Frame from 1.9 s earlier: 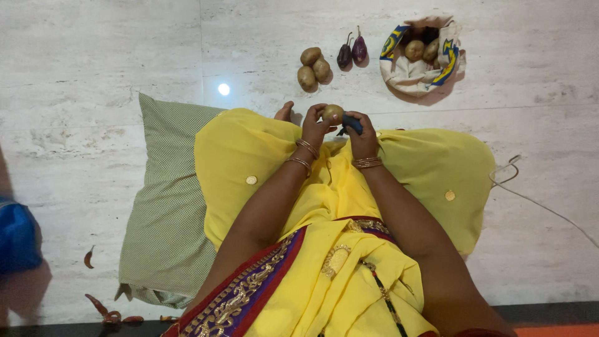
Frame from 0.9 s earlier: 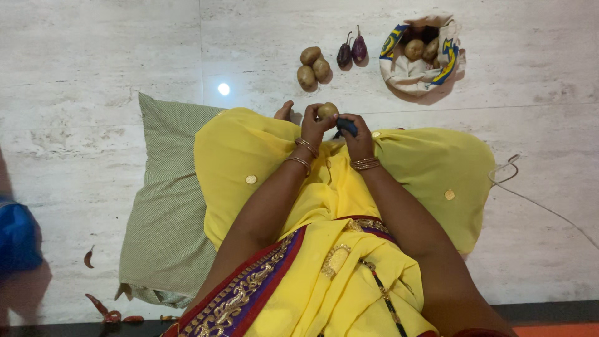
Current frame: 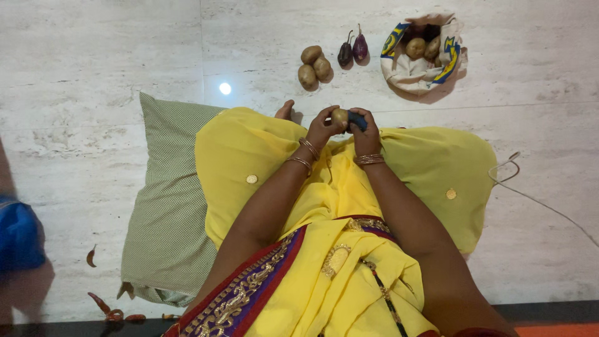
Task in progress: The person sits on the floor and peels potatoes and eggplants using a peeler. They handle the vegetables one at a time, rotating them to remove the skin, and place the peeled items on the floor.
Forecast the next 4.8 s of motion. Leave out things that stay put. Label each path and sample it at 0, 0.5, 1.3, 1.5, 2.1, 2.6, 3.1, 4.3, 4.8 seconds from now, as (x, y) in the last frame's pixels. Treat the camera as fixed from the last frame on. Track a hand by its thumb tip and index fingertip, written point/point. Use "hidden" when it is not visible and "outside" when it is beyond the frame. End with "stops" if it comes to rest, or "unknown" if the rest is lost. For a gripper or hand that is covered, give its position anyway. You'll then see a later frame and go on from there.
brown potato: (340, 118) (340, 117) (335, 117) (338, 120) (334, 119) (334, 119) (335, 121) (327, 116) (327, 115)
dark blue peeler: (357, 120) (357, 120) (352, 122) (352, 123) (348, 124) (347, 124) (349, 123) (345, 126) (345, 126)
left hand: (342, 123)/(337, 107) (342, 123)/(339, 108) (343, 128)/(335, 108) (345, 131)/(338, 109) (341, 130)/(334, 108) (340, 131)/(333, 108) (341, 132)/(333, 111) (337, 127)/(324, 105) (336, 126)/(324, 104)

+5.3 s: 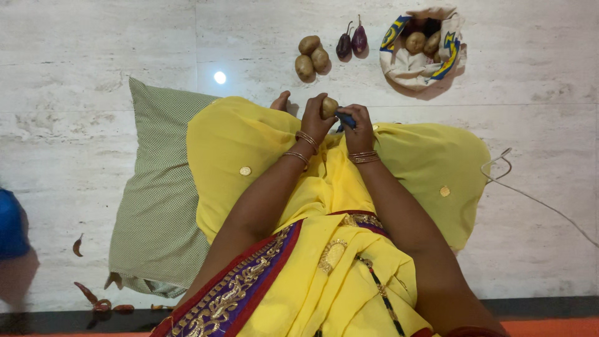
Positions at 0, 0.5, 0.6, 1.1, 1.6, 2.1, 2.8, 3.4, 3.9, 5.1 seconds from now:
right hand: (343, 124)/(341, 111) (343, 122)/(341, 114) (344, 119)/(345, 112) (348, 116)/(351, 105) (346, 118)/(348, 107) (345, 121)/(346, 107) (343, 122)/(340, 109) (344, 121)/(342, 110) stops

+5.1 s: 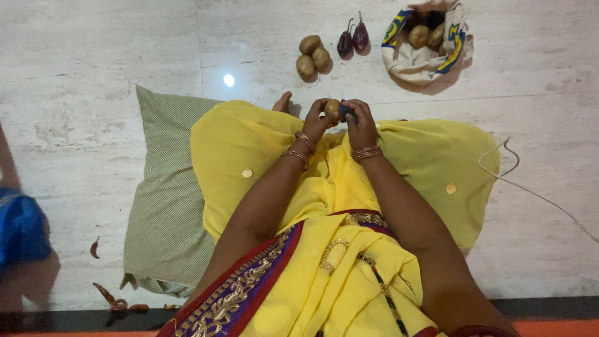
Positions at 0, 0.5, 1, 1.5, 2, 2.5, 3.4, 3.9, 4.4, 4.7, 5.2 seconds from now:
left hand: (335, 113)/(330, 101) (334, 111)/(328, 104) (326, 107)/(322, 104) (322, 106)/(319, 102) (326, 105)/(326, 98) (327, 104)/(324, 97) (337, 115)/(335, 98) (341, 119)/(339, 100) (339, 118)/(336, 100) (331, 107)/(328, 99) (325, 102)/(323, 98)

